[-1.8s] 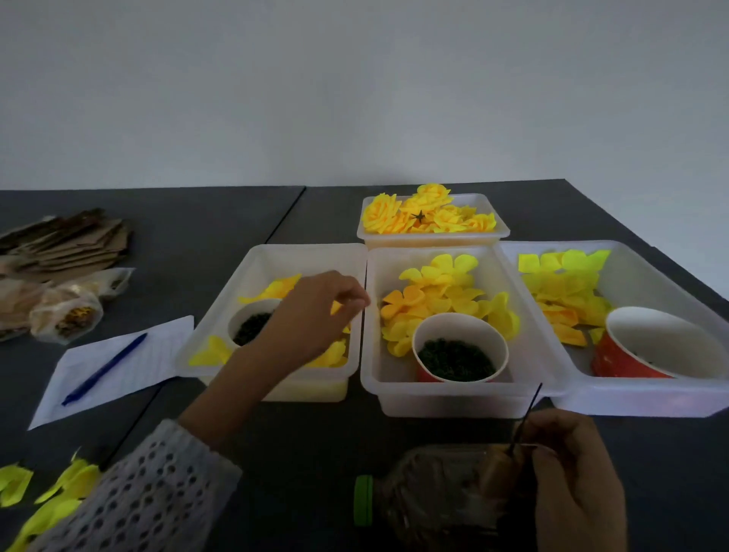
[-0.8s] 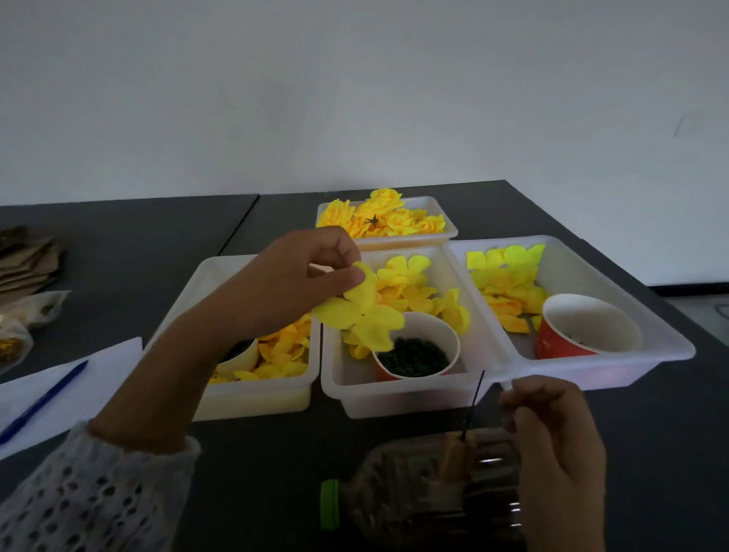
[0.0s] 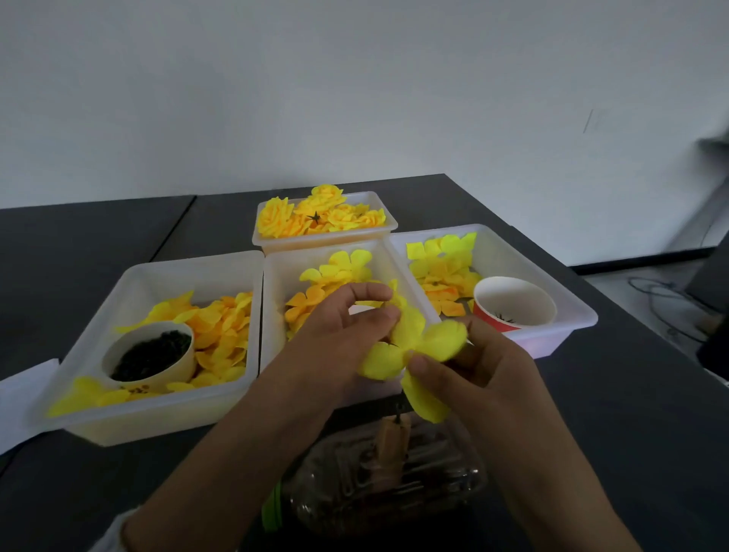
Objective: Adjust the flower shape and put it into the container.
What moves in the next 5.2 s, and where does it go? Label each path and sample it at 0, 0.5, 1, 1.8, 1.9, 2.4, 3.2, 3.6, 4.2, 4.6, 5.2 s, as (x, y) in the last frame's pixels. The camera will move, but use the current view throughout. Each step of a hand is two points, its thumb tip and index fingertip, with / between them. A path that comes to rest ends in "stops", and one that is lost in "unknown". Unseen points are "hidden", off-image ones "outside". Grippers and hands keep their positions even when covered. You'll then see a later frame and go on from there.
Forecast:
small yellow four-petal piece: (412, 353) (419, 344) (393, 321) (404, 364) (403, 366) (407, 356) (402, 415) (405, 424) (410, 417) stops
left hand: (397, 307)/(401, 299) (421, 326)/(384, 272) (381, 315)/(352, 267) (381, 346)/(366, 316) (381, 345)/(367, 320) (374, 339)/(373, 323) (378, 394)/(364, 367) (420, 382)/(418, 363) (438, 400)/(438, 412) (445, 394)/(447, 409) (441, 397)/(433, 413)
right hand: (409, 363)/(406, 340) (418, 374)/(423, 323) (459, 362)/(492, 325) (435, 335)/(419, 372) (433, 335)/(414, 371) (442, 326)/(422, 364) (423, 377)/(417, 415) (419, 308)/(421, 319) (350, 347)/(337, 344) (348, 347)/(337, 336) (359, 317)/(368, 326)

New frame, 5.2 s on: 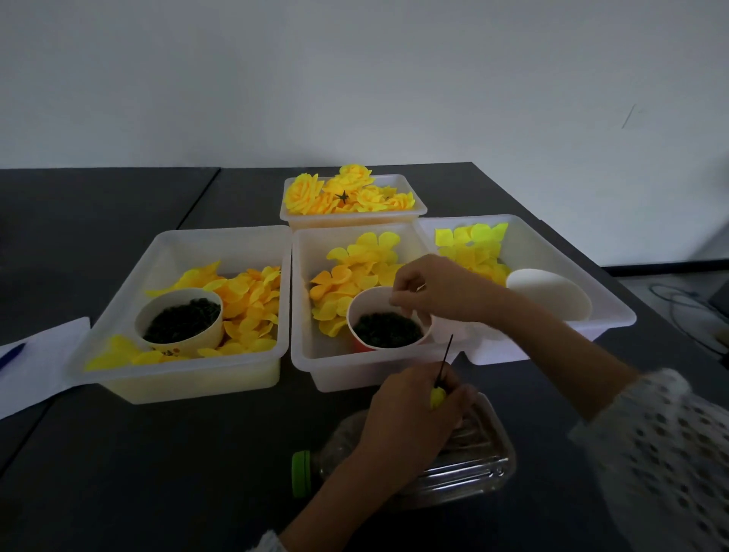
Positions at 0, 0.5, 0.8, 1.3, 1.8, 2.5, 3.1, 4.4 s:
small yellow four-petal piece: (437, 397) (440, 398) (439, 398) (438, 398) (436, 408) (427, 415) stops
small green plastic flower ring: hidden (454, 333) (449, 342) (437, 383) stops
rounded yellow four-petal piece: hidden hidden hidden hidden hidden hidden (340, 280) (465, 355)
left hand: (475, 383)/(467, 398) (477, 383)/(468, 399) (479, 385)/(465, 404) (474, 390)/(470, 388) (472, 398)/(451, 352) (335, 314)/(338, 292) (337, 270)/(330, 268) (465, 368)/(463, 358)
right hand: (392, 298)/(401, 307) (453, 328)/(458, 337) (449, 340)/(453, 341) (429, 372)/(433, 373) (424, 389)/(418, 387) (447, 295)/(414, 266) (426, 282)/(411, 274) (418, 278)/(413, 257)

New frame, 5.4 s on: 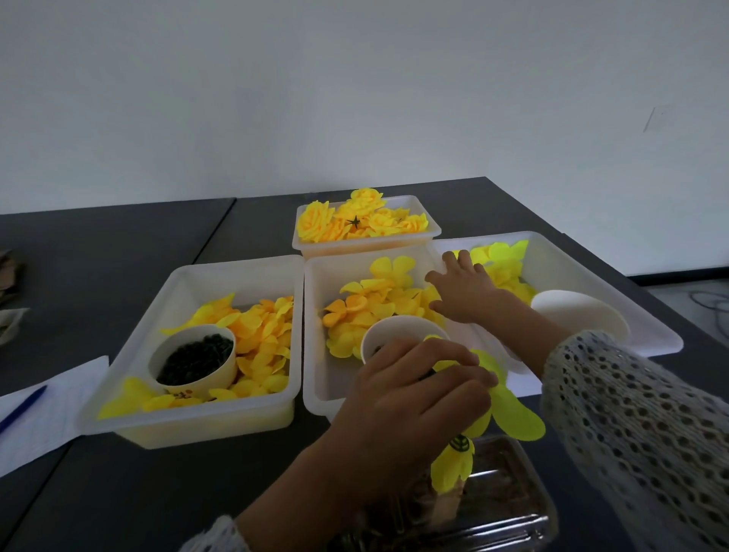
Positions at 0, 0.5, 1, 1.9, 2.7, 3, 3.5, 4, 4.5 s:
rounded yellow four-petal piece: (490, 393) (481, 388) (483, 396) (475, 433) (471, 462) stops
rounded yellow four-petal piece: hidden (426, 304) (430, 262) (483, 278) (463, 378) (466, 388) (475, 385) (482, 386) (476, 383)
left hand: (485, 392)/(479, 397) (483, 413)/(464, 409) (474, 408)/(455, 411) (447, 455)/(443, 455) (406, 349)/(430, 427) (422, 376)/(431, 419) (413, 375)/(411, 410) (430, 371)/(419, 416) (413, 373)/(415, 414)
right hand: (429, 300)/(429, 273) (438, 293)/(431, 287) (444, 242)/(454, 247) (515, 266)/(537, 274) (504, 409)/(519, 409) (510, 418)/(521, 417) (537, 363)/(528, 363) (491, 346)/(517, 395) (498, 353)/(487, 373)

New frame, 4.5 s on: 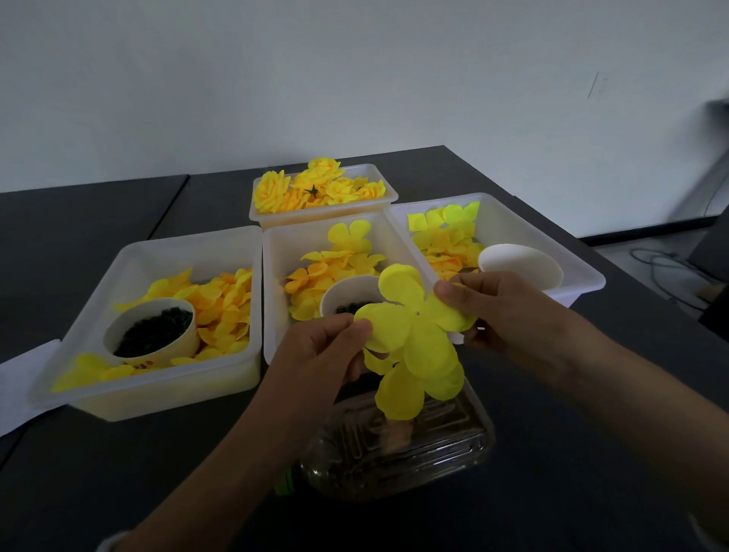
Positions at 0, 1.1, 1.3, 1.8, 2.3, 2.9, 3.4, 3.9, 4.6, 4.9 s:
rounded yellow four-petal piece: (417, 319) (412, 368) (408, 380) (407, 393) stops
pointed yellow four-petal piece: hidden hidden hidden hidden hidden hidden (446, 235) (461, 283) (392, 324) (423, 328)
pointed yellow four-petal piece: hidden hidden hidden hidden hidden hidden (452, 202) (490, 184) (532, 356) hidden
bunch of pointed yellow petal pieces: (444, 224) (444, 224) (444, 224) (444, 224) (444, 224) (446, 219) (454, 181) (559, 146) (531, 399) (531, 435)
left hand: (361, 316)/(366, 354) (371, 373)/(375, 413) (370, 380)/(370, 423) (307, 320)/(320, 370) (322, 272)/(328, 310) (310, 266)/(320, 298) (325, 273)/(340, 306) (442, 287)/(428, 253) (369, 308)/(379, 293) (397, 307)/(402, 293)
right hand: (432, 288)/(427, 310) (430, 336)/(442, 360) (427, 352)/(446, 377) (503, 255)/(492, 278) (437, 263)/(426, 227) (427, 246)/(442, 248) (448, 198)/(454, 217) (535, 183)/(525, 213) (537, 380)/(540, 341) (492, 329)/(464, 330)

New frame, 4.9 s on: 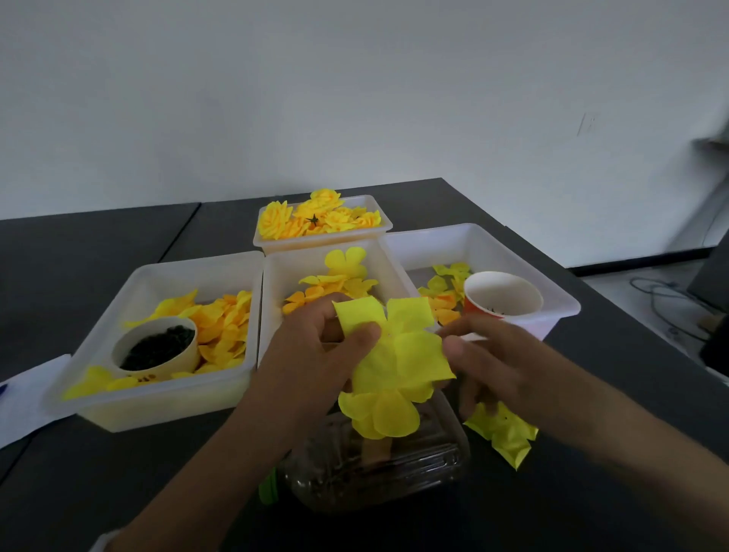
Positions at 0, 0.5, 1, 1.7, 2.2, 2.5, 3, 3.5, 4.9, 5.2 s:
pointed yellow four-petal piece: (393, 344) (385, 356) (382, 380) (378, 380) (359, 369) (361, 362) (363, 350) (386, 353) (385, 389) (387, 392)
left hand: (372, 325)/(377, 312) (383, 372)/(379, 335) (375, 373)/(385, 330) (361, 376)/(364, 327) (349, 363)/(347, 317) (348, 364)/(358, 329) (334, 321)/(344, 371) (359, 348)/(364, 375) (375, 393)/(360, 427) (370, 392)/(355, 439)
right hand: (445, 343)/(432, 347) (400, 358)/(384, 370) (396, 349)/(394, 363) (399, 343)/(396, 354) (409, 316)/(380, 346) (408, 336)/(380, 323) (404, 316)/(414, 345) (416, 307)/(428, 342) (400, 350)/(414, 376) (418, 336)/(425, 368)

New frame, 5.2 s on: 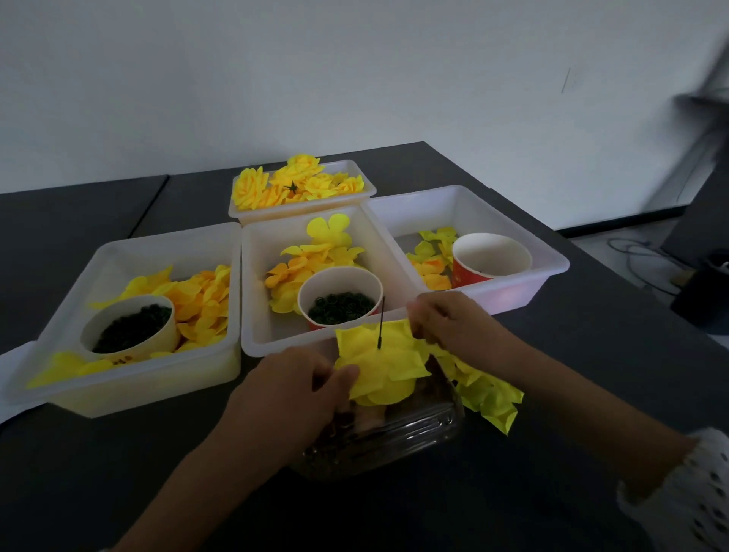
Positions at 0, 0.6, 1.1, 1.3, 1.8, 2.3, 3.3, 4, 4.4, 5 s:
pointed yellow four-petal piece: (456, 366) (453, 356) (491, 311) (468, 278) (447, 339) (414, 276) (382, 298) (383, 294) (381, 337) (380, 350)
left hand: (362, 358)/(349, 407) (323, 326)/(323, 359) (397, 318)/(401, 349) (464, 313)/(471, 330) (431, 329)/(448, 336) (384, 283)/(392, 322) (334, 290)/(344, 334) (331, 283)/(345, 325) (342, 319)/(343, 363) (329, 338)/(316, 395)
right hand: (409, 300)/(417, 332) (448, 348)/(474, 353) (483, 308)/(502, 318) (423, 323)/(455, 317) (468, 297)/(456, 291) (430, 248)/(445, 280) (425, 289)/(435, 323) (429, 283)/(437, 315) (421, 323)/(430, 354) (456, 309)/(463, 347)

